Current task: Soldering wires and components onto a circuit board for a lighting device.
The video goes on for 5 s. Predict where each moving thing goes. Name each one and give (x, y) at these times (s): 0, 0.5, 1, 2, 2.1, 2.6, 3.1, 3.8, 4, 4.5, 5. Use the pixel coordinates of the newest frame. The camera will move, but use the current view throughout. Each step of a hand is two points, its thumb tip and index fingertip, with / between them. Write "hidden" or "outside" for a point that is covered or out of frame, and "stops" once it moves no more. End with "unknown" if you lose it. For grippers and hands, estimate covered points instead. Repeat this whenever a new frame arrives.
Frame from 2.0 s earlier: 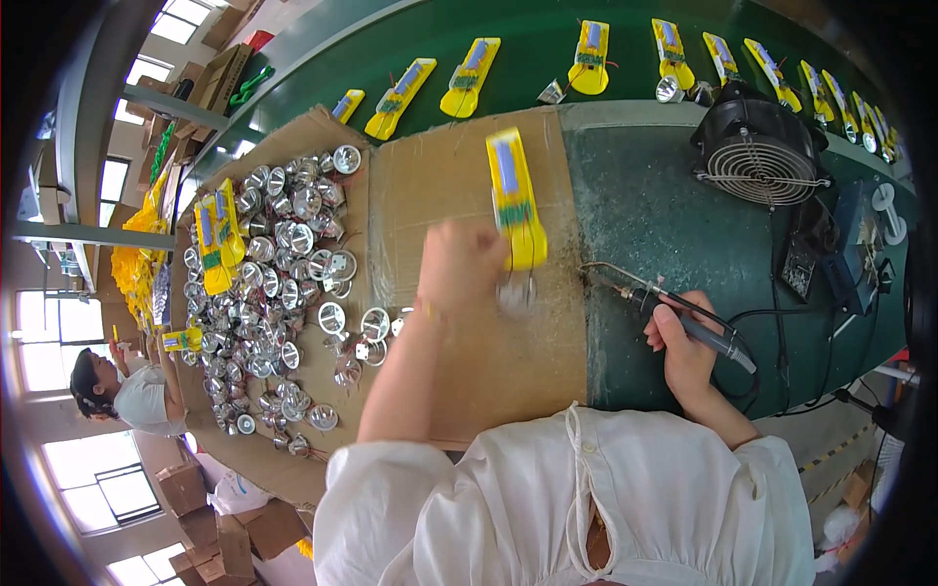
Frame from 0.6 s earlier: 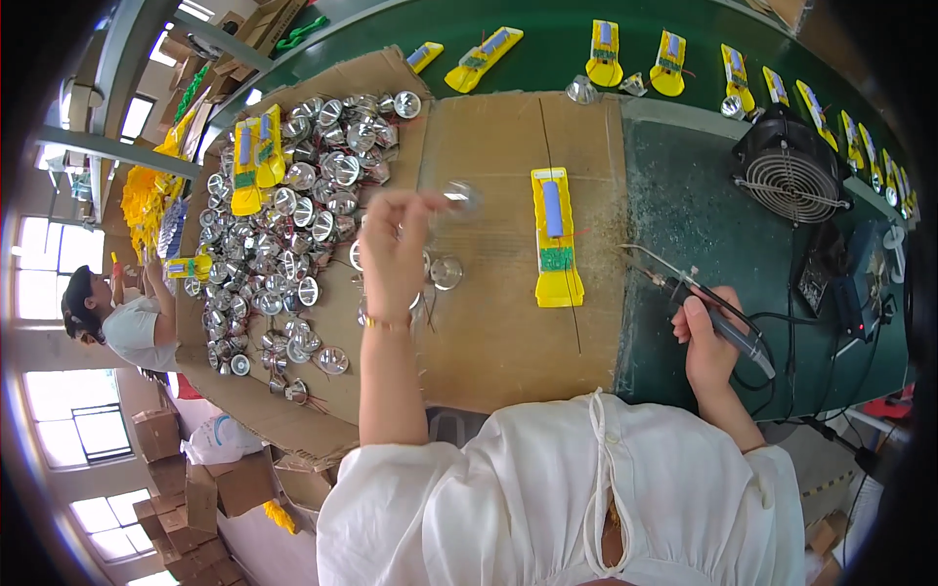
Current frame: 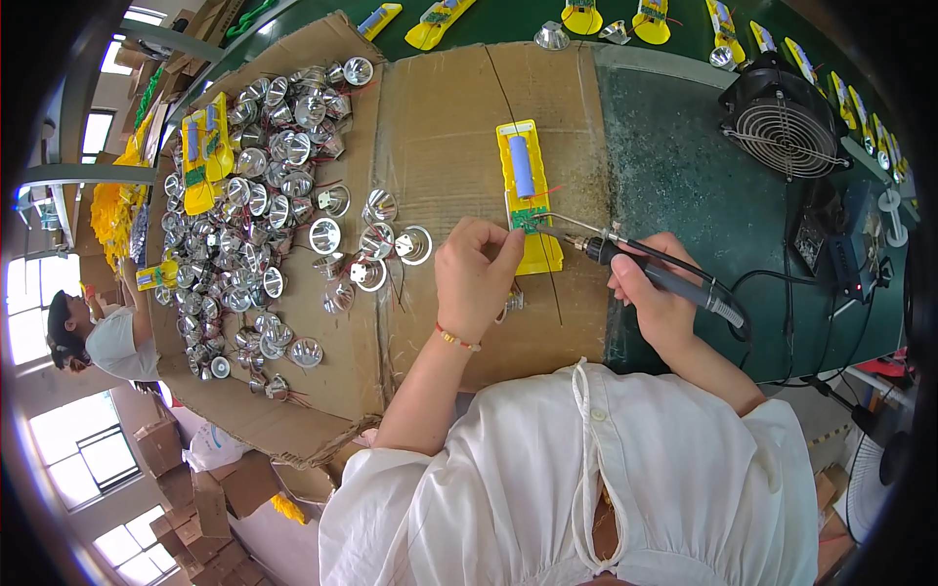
soldering iron with solder feed tube: (671, 280) (665, 281) (690, 289) (671, 291) (665, 296) (697, 289) (721, 281) (712, 264) (723, 273) (708, 294) (667, 289)
yellow flashlight housing with battery: (528, 196) (528, 196) (528, 196) (528, 196) (528, 196) (528, 196) (552, 56) outside stops
yellow flashlight housing with battery: (438, 21) (438, 21) (438, 21) (438, 21) (438, 21) (438, 21) (438, 21) (529, 176) (535, 193) stops
silver reflector cup with wires: (511, 300) (510, 299) (511, 302) (516, 294) (513, 298) (513, 293) (545, 131) (548, 15) stops
silver reflector cup with wires: hidden hidden hidden hidden hidden hidden hidden hidden hidden (432, 284) (506, 289)
left hand: (517, 233)/(509, 244) (519, 231)/(509, 243) (524, 239)/(510, 244) (520, 243)/(513, 247) (520, 244)/(512, 248) (517, 241)/(509, 248) (529, 92)/(512, 98) (546, 224)/(501, 193) (380, 216)/(374, 200) (438, 233)/(432, 225) (519, 233)/(509, 238)
right hand: (619, 256)/(627, 251) (613, 256)/(622, 253) (647, 262)/(653, 257) (621, 271)/(632, 267) (620, 277)/(632, 273) (656, 260)/(662, 255) (678, 247)/(682, 246) (687, 242)/(687, 239) (692, 245)/(692, 243) (662, 269)/(667, 261) (624, 269)/(635, 261)

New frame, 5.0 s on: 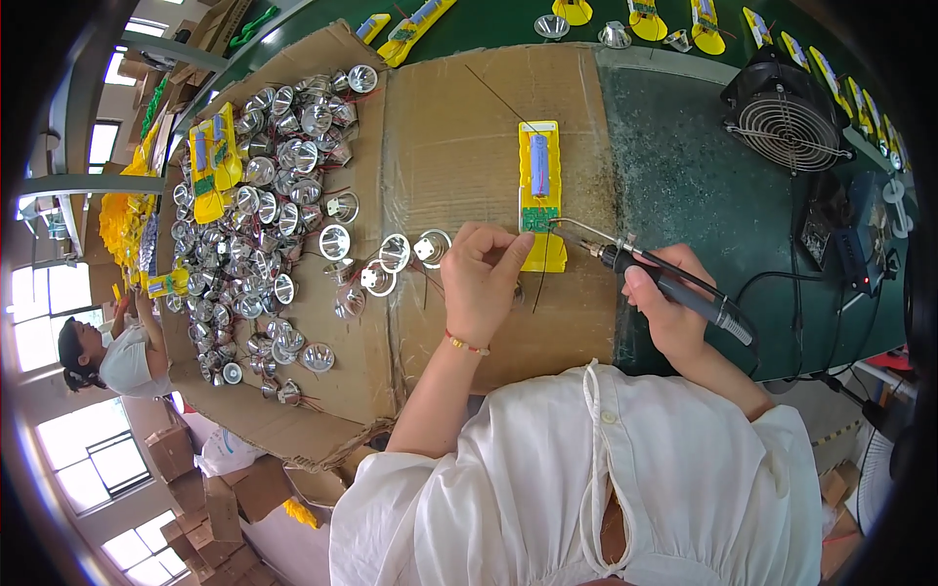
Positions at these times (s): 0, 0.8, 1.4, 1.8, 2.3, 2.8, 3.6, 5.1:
soldering iron with solder feed tube: (674, 289) (690, 290) (681, 286) (677, 277) (681, 262) (683, 269) (727, 275) (731, 297)
yellow flashlight housing with battery: (415, 29) (415, 29) (415, 29) (415, 29) (415, 29) (415, 29) (470, 2) (555, 206)
silver reflector cup with wires: (516, 292) hidden hidden hidden hidden hidden (566, 37) (566, 37)
left hand: (528, 236)/(517, 242) (534, 233)/(523, 243) (532, 233)/(520, 241) (534, 233)/(523, 245) (539, 232)/(529, 246) (537, 231)/(528, 247) (512, 14)/outside (431, 264)/(428, 256)
right hand: (632, 270)/(643, 261) (644, 266)/(653, 261) (637, 267)/(646, 261) (633, 255)/(637, 249) (634, 242)/(637, 240) (638, 243)/(639, 242) (697, 248)/(696, 249) (696, 266)/(695, 261)

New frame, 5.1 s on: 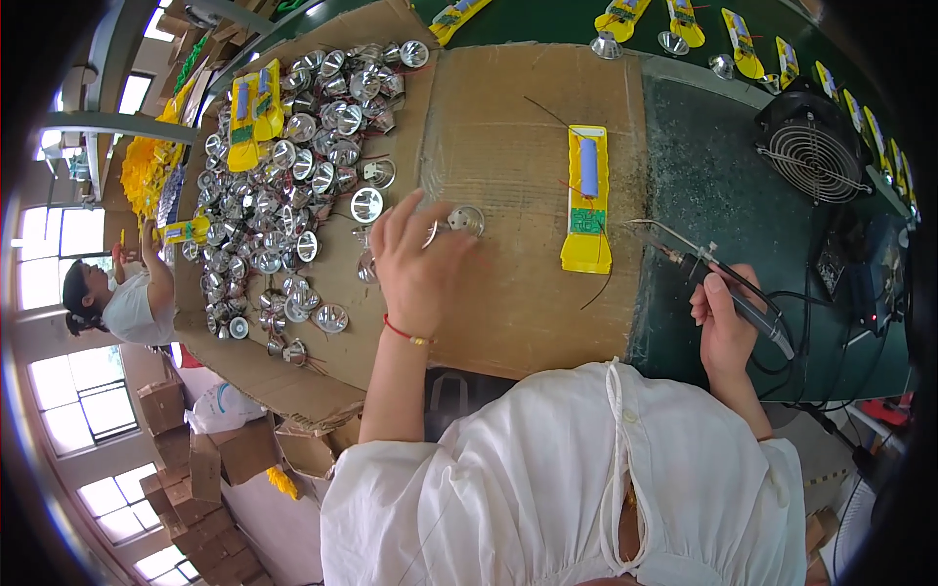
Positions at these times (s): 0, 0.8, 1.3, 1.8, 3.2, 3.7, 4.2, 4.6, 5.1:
soldering iron with solder feed tube: (744, 306) (704, 292) (726, 298) (730, 297) (739, 293) (738, 292) (738, 293) (748, 290) (748, 299)
yellow flashlight housing with battery: (588, 199) (588, 199) (588, 199) (588, 199) (586, 189) (584, 29) stops
yellow flashlight housing with battery: (243, 123) (243, 123) (243, 123) (243, 123) (243, 123) (243, 123) (229, 117) (562, 182) (576, 190)
silver reflector cup with wires: hidden hidden hidden (527, 281) (569, 288) (522, 37) stops
left hand: (461, 238)/(459, 230) (566, 243)/(559, 247) (568, 240)/(559, 247) (516, 225)/(504, 214) (566, 226)/(557, 232) (289, 63)/(272, 60) (216, 147)/(219, 149) (522, 211)/(519, 202) (455, 212)/(466, 200)
right hand: (715, 272)/(713, 268) (666, 269)/(671, 262) (686, 263)/(688, 259) (693, 268)/(695, 263) (710, 259)/(710, 257) (709, 259)/(709, 259) (707, 261)/(707, 261) (719, 258)/(719, 257) (720, 264)/(718, 261)

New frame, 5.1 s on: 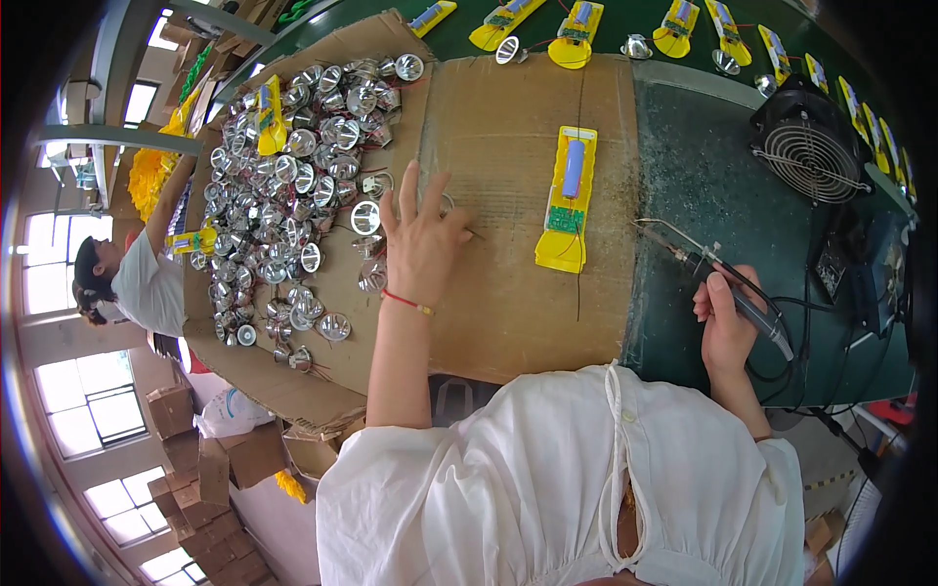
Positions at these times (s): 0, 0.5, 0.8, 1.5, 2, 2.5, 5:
soldering iron with solder feed tube: (744, 305) (718, 310) (686, 299) (693, 294) (704, 302) (691, 300) (730, 313)
left hand: (451, 221)/(461, 210) (494, 226)/(488, 220) (537, 232)/(533, 232) (549, 226)/(540, 234) (530, 245)/(516, 215) (556, 234)/(550, 236) outside
right hand: (715, 270)/(714, 266) (679, 281)/(684, 275) (645, 277)/(657, 271) (654, 264)/(659, 261) (665, 272)/(671, 267) (647, 273)/(656, 269) (691, 281)/(697, 279)

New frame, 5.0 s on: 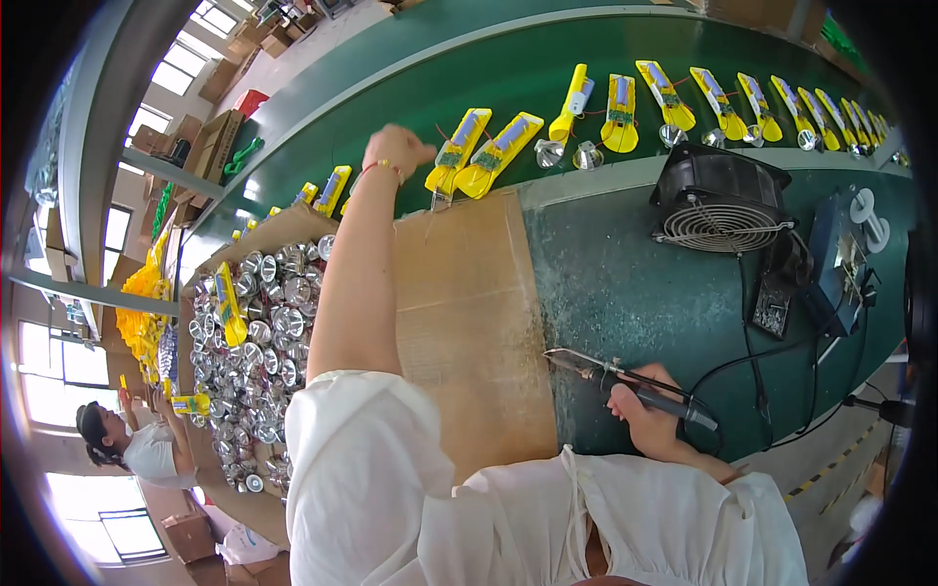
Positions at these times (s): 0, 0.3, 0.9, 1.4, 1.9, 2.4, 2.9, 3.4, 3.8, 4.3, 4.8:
soldering iron with solder feed tube: (663, 401) (663, 396) (674, 379) (671, 393) (660, 399) (655, 412) (608, 416) (607, 416) (610, 415) (607, 416) (621, 419)
yellow flashlight housing with battery: (457, 151) (405, 170) (481, 349) stops
silver reflector cup with wires: hidden hidden hidden hidden (348, 445) (402, 437) (471, 423) hidden hidden hidden hidden
left hand: (431, 136)/(425, 136) (387, 195)/(384, 198) (387, 387)/(376, 393) (342, 407)/(311, 400) (339, 434)/(318, 433) (323, 422)/(313, 413) (467, 386)/(468, 386) (472, 385)/(471, 386) stops
right hand: (616, 387)/(624, 380) (624, 382)/(631, 375) (639, 361)/(641, 354) (633, 373)/(636, 365) (619, 384)/(622, 375) (610, 397)/(616, 387) (568, 407)/(578, 397) (559, 404)/(571, 397) (563, 402)/(575, 395) (558, 406)/(572, 398) (574, 405)/(586, 392)

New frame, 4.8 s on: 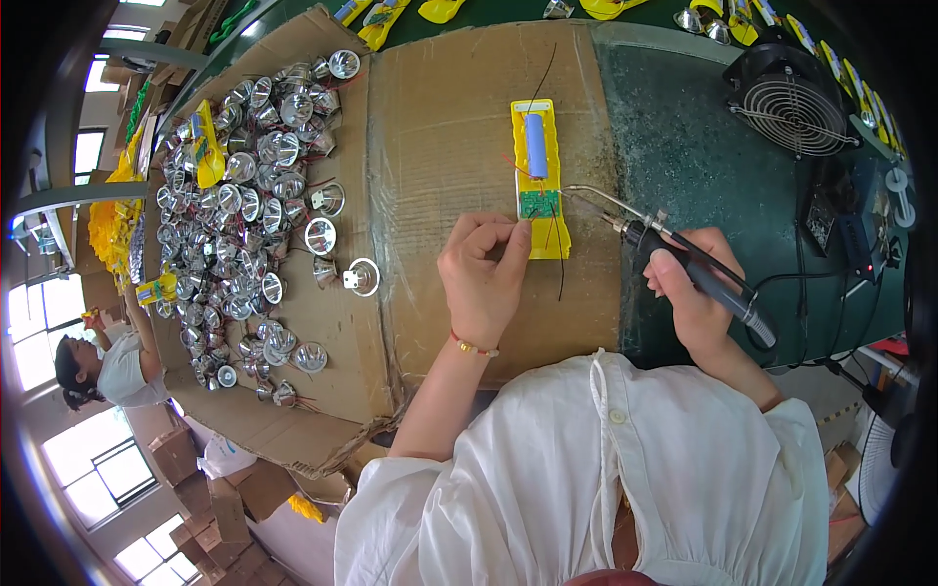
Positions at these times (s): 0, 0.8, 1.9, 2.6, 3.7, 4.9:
soldering iron with solder feed tube: (706, 281) (686, 265) (733, 259) (726, 271) (725, 287) (694, 273)
yellow flashlight housing with battery: (538, 180) (538, 180) (558, 151) outside stops
yellow flashlight housing with battery: (443, 9) (443, 9) (443, 9) outside (539, 178) (539, 178)
silver reflector cup with wires: hidden hidden (550, 249) outside stops
silver reflector cup with wires: hidden hidden hidden hidden (481, 285) (520, 282)
left hand: (523, 225)/(518, 230) (518, 223)/(514, 228) (524, 204)/(512, 216) (490, 24)/(470, 6) (472, 231)/(472, 233) (528, 226)/(521, 233)
right hand: (656, 255)/(666, 245) (631, 243)/(640, 236) (699, 227)/(701, 226) (685, 242)/(693, 237) (675, 256)/(680, 245) (646, 248)/(652, 242)

